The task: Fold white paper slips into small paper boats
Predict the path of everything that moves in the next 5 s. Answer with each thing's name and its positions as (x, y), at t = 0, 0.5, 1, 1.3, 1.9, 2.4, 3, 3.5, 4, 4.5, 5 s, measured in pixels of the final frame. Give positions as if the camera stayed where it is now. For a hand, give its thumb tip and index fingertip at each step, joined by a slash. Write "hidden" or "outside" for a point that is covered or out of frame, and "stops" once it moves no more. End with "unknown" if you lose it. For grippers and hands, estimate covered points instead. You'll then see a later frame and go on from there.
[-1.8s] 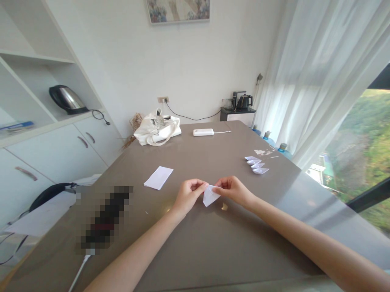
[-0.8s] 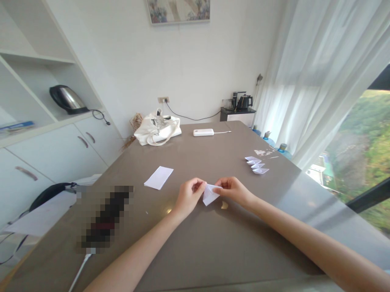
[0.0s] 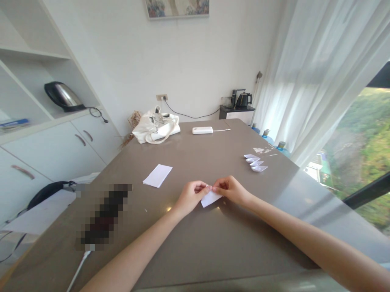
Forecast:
folded white paper slip: (210, 198) (210, 190) (208, 185) (208, 185) (209, 184) (208, 184) (209, 184) (208, 187) (209, 192) stops
left hand: (212, 188)/(212, 191) (210, 185)/(208, 191) (210, 192)/(209, 185) (211, 193)/(209, 184) (209, 188)/(208, 184) (209, 190)/(208, 186) (207, 190)/(208, 190) (207, 190)/(207, 192) (208, 191)/(207, 195) (207, 188)/(207, 191) (205, 190)/(206, 190)
right hand: (210, 190)/(214, 195) (211, 186)/(213, 189) (213, 183)/(212, 183) (215, 183)/(212, 183) (212, 189)/(210, 185) (213, 186)/(213, 187) (212, 185)/(214, 187) (210, 190)/(212, 191) (214, 192)/(212, 196) (213, 190)/(211, 193) (212, 191)/(212, 190)

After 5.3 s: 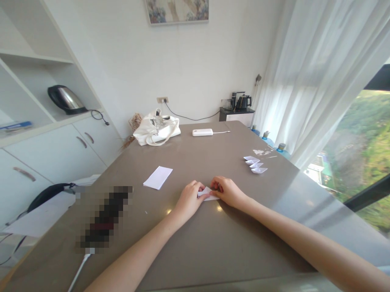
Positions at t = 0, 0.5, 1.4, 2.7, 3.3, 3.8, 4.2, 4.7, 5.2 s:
left hand: (208, 194)/(206, 191) (208, 193)/(206, 192) (203, 188)/(200, 194) (203, 192)/(204, 195) (202, 192)/(204, 191) (204, 195)/(202, 198) (206, 191)/(205, 193) (201, 187)/(205, 194) (208, 193)/(209, 197)
right hand: (212, 193)/(213, 189) (209, 193)/(213, 196) (214, 186)/(216, 192) (212, 192)/(212, 191) (213, 192)/(212, 192) (211, 196)/(210, 198) (209, 191)/(209, 193) (212, 185)/(213, 189) (214, 188)/(215, 192)

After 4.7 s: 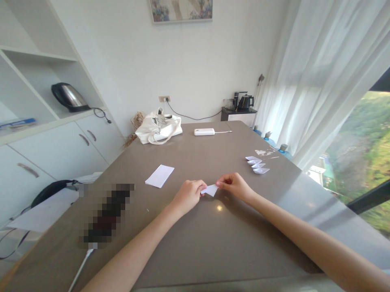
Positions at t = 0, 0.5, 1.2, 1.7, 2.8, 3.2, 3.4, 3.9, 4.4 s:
folded white paper slip: (211, 191) (213, 194) (212, 185) (213, 183) (217, 191) (215, 186) (210, 181) (213, 185) (214, 185)
left hand: (204, 186)/(208, 193) (211, 192)/(212, 196) (214, 187)/(214, 187) (215, 187)/(213, 185) (214, 189)/(214, 189) (210, 184)/(209, 186) (207, 180)/(207, 183) (213, 186)/(211, 181) (213, 185)/(212, 185)

